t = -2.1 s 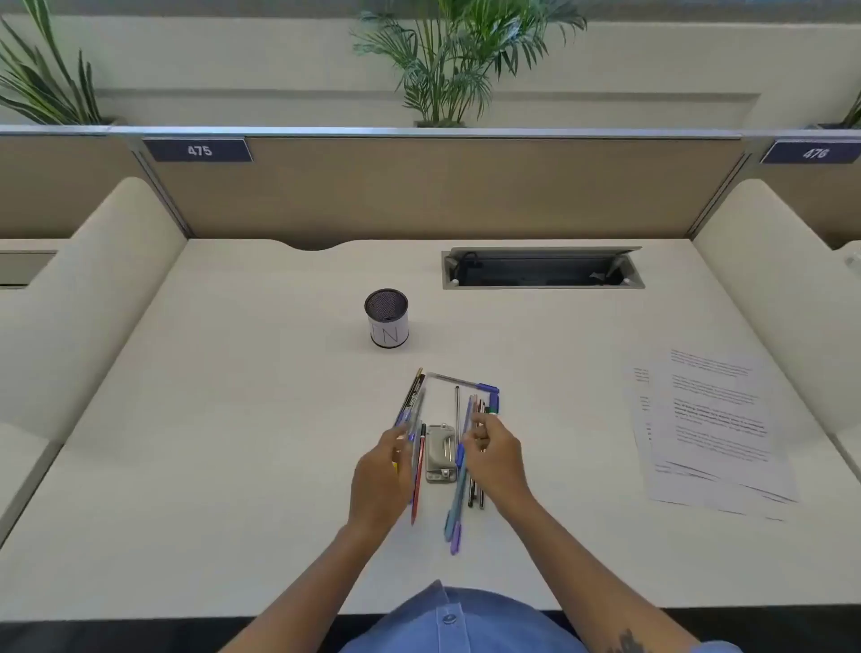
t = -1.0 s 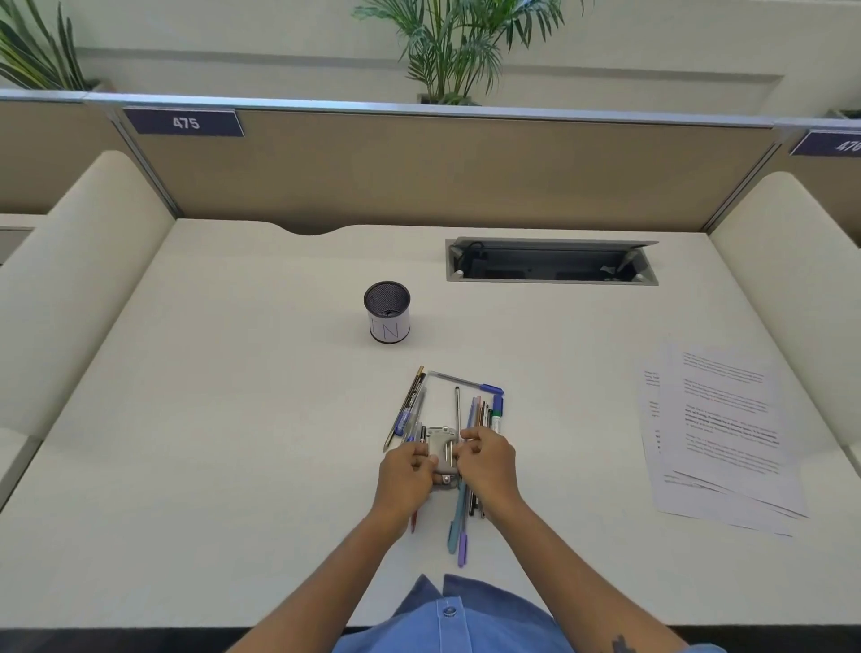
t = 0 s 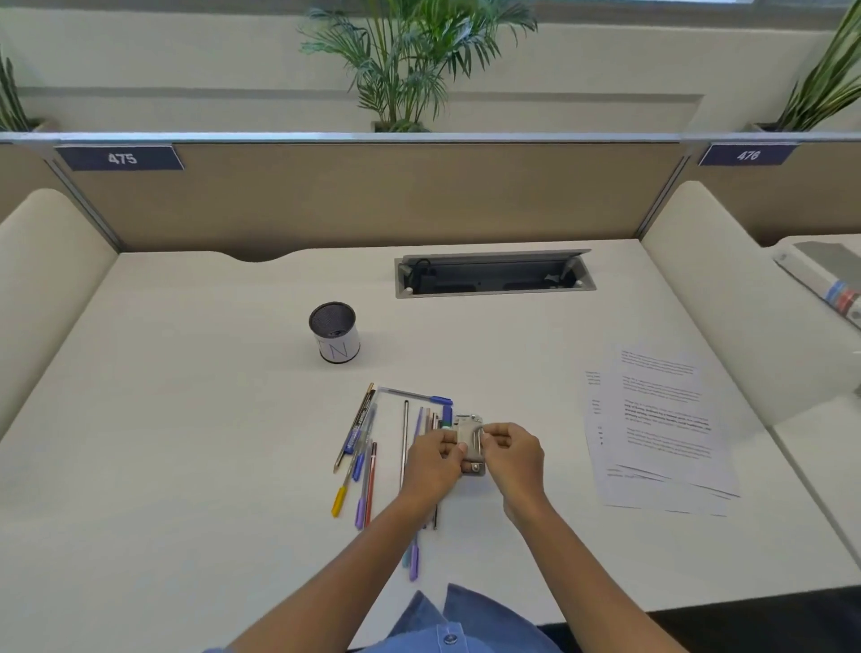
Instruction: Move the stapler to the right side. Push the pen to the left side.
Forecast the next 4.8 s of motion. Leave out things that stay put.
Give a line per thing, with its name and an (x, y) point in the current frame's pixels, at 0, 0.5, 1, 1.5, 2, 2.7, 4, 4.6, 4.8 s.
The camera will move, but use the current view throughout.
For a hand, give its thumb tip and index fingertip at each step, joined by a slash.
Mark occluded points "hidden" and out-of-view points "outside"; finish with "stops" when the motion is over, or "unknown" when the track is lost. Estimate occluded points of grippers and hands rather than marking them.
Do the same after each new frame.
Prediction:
metal hole punch (stapler): (470, 444) (488, 458) (484, 458) (487, 450) stops
bunch of pens and pencils: (393, 464) (393, 464) (393, 464) (395, 464) (387, 470) (221, 504) (34, 531) (49, 505) (49, 505)
left hand: (461, 447)/(468, 443) (480, 460)/(486, 455) (456, 436)/(452, 423) (404, 420)/(402, 384) (393, 431)/(400, 397) (212, 466)/(219, 428) (16, 495)/(21, 460) (44, 474)/(17, 437) (92, 462)/(60, 424)
right hand: (488, 436)/(484, 432) (507, 451)/(504, 445) (494, 437)/(490, 427) (384, 462)/(422, 409) (383, 464)/(411, 419) (211, 489)/(234, 436) (25, 502)/(51, 452) (98, 474)/(120, 421) (154, 452)/(172, 403)

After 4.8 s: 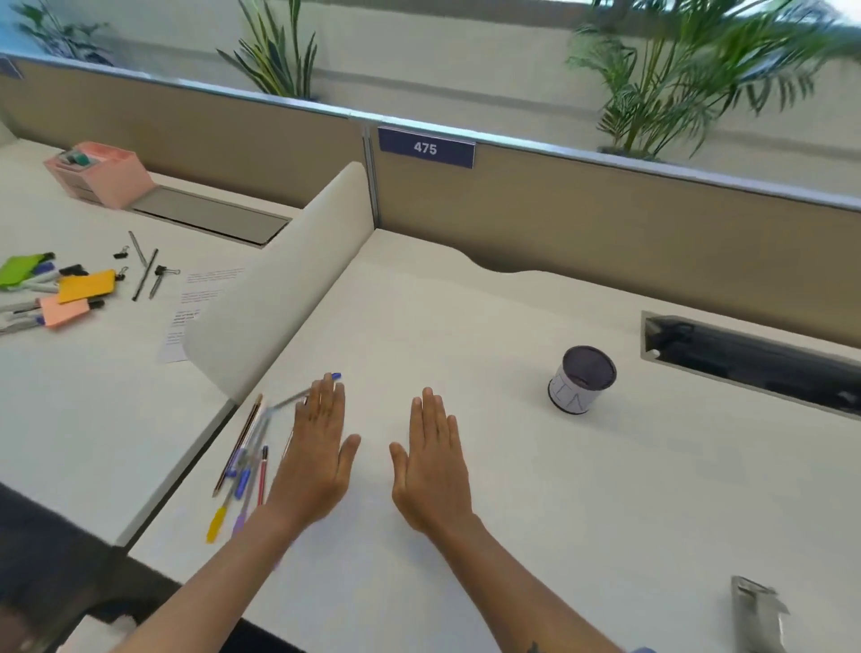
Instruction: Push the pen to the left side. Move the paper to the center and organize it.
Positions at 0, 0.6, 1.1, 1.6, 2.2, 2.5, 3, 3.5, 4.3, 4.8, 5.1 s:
left hand: (349, 434)/(335, 387) (612, 492)/(595, 429) (766, 551)/(754, 483) outside outside outside outside outside outside outside (786, 535)/(790, 502)
right hand: (398, 445)/(420, 401) (675, 498)/(698, 452) (850, 569)/outside outside outside outside outside outside outside outside outside

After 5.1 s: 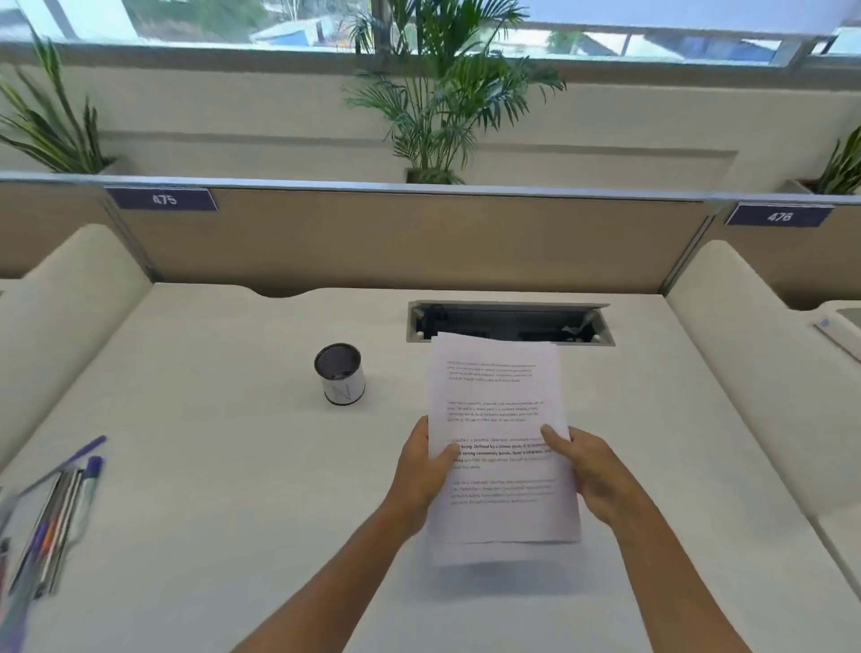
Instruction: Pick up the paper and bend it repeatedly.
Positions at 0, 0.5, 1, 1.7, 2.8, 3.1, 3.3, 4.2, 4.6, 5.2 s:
stack of printed paper sheets: (500, 450) (388, 418) (342, 449) (341, 452) (317, 470) (337, 506) (338, 522) (344, 463) (354, 465) (308, 456)
left hand: (456, 443)/(455, 418) (341, 434)/(336, 405) (308, 458)/(296, 434) (303, 470)/(293, 442) (286, 485)/(275, 456) (175, 459)/(254, 475) (251, 484)/(268, 489) (269, 493)/(264, 475) (276, 494)/(284, 479) (244, 501)/(237, 475)
right hand: (540, 429)/(532, 432) (432, 423)/(435, 407) (386, 459)/(393, 442) (379, 472)/(387, 455) (369, 483)/(380, 462) (402, 498)/(406, 481) (409, 501)/(410, 486) (397, 485)/(407, 480) (403, 495)/(406, 502) (412, 433)/(398, 430)

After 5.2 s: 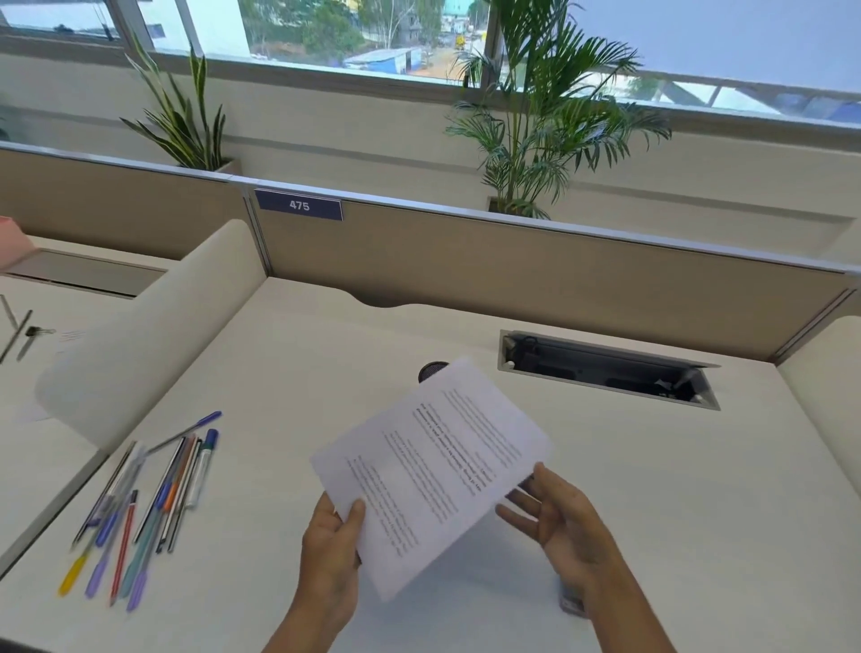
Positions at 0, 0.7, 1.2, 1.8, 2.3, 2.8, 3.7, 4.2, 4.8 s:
stack of printed paper sheets: (430, 471) (459, 455) (469, 484) (467, 468) (454, 453) (479, 462) (475, 484) (472, 498) (464, 522)
left hand: (360, 502)/(355, 476) (391, 464)/(386, 434) (409, 489)/(422, 465) (409, 484)/(417, 463) (420, 491)/(413, 462) (375, 467)/(372, 449) (389, 504)/(397, 490) (386, 524)/(394, 515) (385, 555)/(388, 538)
right hand: (533, 469)/(512, 462) (508, 470)/(502, 453) (502, 511)/(502, 505) (502, 510)/(504, 494) (492, 511)/(501, 486) (544, 485)/(545, 471) (533, 521)/(538, 529) (523, 538)/(535, 546) (555, 540)/(549, 529)

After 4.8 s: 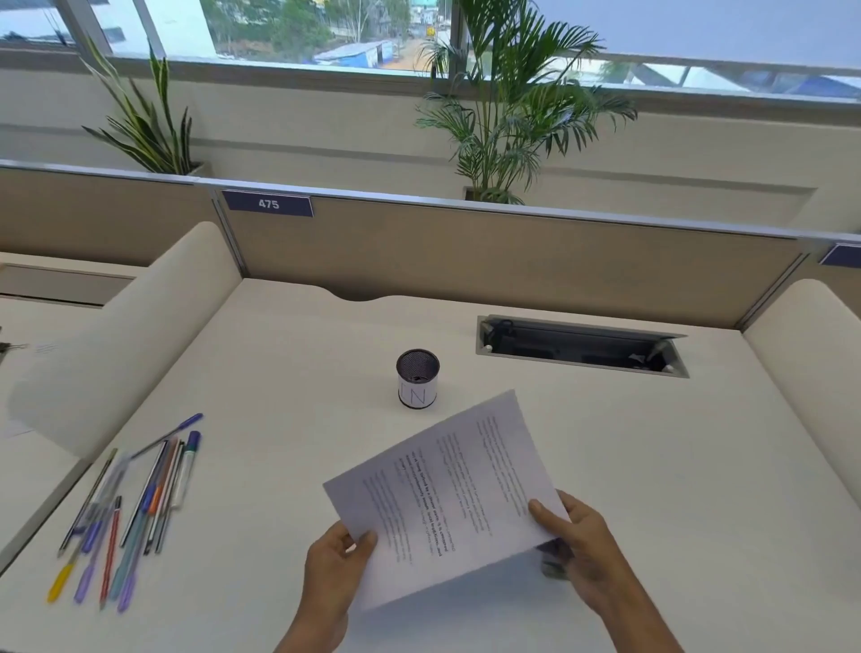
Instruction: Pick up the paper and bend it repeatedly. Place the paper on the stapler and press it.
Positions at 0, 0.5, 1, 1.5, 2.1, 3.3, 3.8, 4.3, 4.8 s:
stack of printed paper sheets: (444, 498) (469, 494) (533, 497) (638, 538) (654, 574) (632, 568) (626, 569) stops
left hand: (371, 537)/(372, 520) (440, 572)/(417, 536) (471, 564)/(451, 531) (497, 513)/(507, 503) (552, 487)/(541, 472) (557, 484)/(533, 459) (549, 486)/(527, 457) (537, 491)/(519, 456) (539, 491)/(521, 457)
right hand: (529, 507)/(525, 499) (496, 523)/(497, 511) (572, 522)/(574, 504) (681, 564)/(679, 546) (699, 593)/(693, 580) (672, 583)/(668, 572) (667, 586)/(663, 572) stops

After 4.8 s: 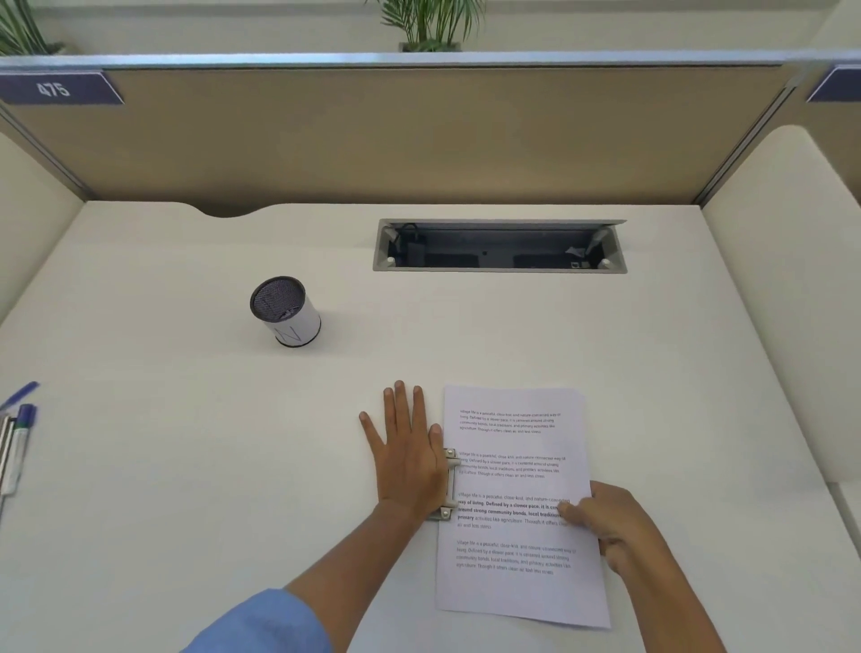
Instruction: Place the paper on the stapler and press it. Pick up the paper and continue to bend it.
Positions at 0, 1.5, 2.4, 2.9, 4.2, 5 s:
stack of printed paper sheets: (519, 504) (591, 448) (623, 426) (596, 417) (626, 418) (611, 432)
left hand: (429, 428)/(413, 390) (537, 425)/(488, 362) (519, 433)/(537, 415) (514, 432)/(536, 417) (503, 401)/(511, 385) (504, 429)/(505, 444)
right hand: (558, 515)/(558, 503) (639, 465)/(645, 445) (634, 476)/(630, 487) (658, 509)/(662, 493) (708, 551)/(711, 522) (635, 512)/(641, 545)

